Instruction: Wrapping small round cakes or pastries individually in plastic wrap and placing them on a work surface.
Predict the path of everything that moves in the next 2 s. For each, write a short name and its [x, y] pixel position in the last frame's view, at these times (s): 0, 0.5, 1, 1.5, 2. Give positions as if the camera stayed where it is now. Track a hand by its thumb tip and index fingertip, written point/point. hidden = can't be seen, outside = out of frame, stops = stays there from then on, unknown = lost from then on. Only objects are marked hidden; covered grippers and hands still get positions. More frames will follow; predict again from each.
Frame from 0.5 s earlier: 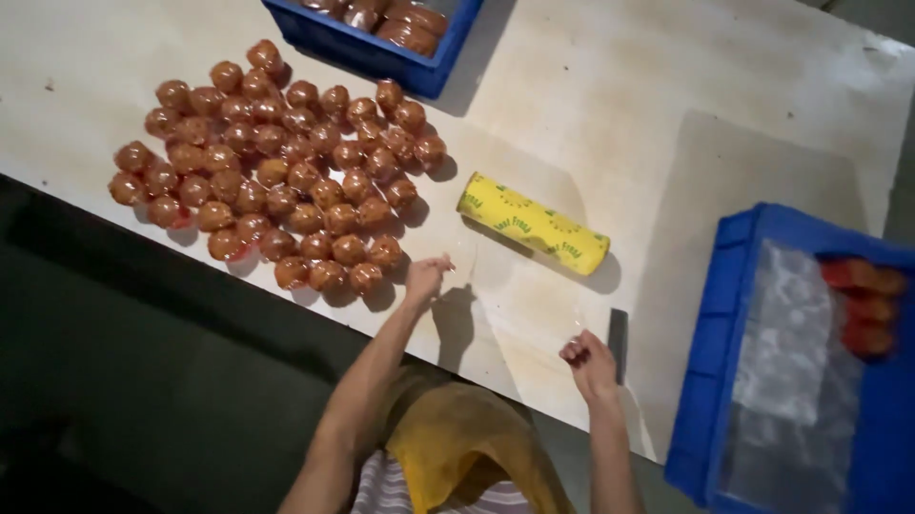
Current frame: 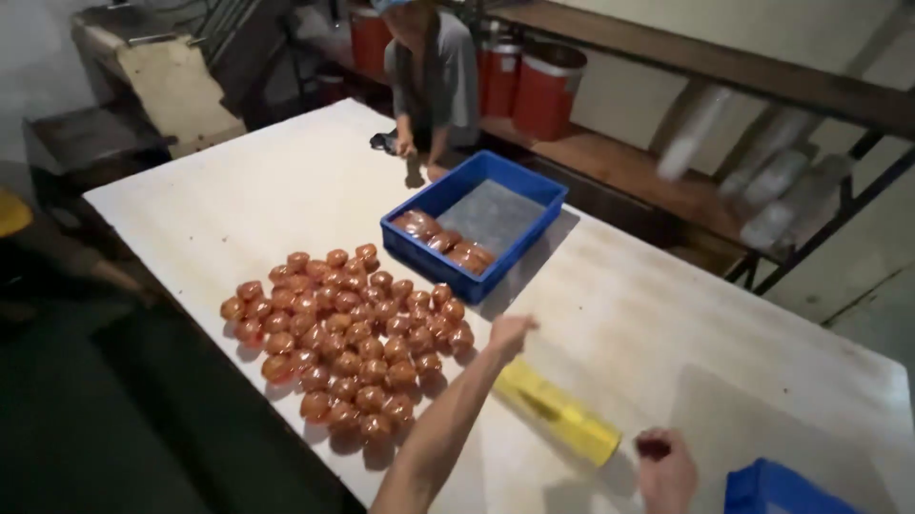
yellow roll of plastic wrap: [558, 411] [601, 276] [572, 291] [601, 369] [556, 337]
left hand: [533, 314]/[539, 314] [481, 388]/[482, 396] [440, 472]/[437, 474] [432, 506]/[429, 503] [436, 469]/[435, 474]
right hand: [666, 429]/[662, 433] outside outside outside [569, 388]/[590, 350]

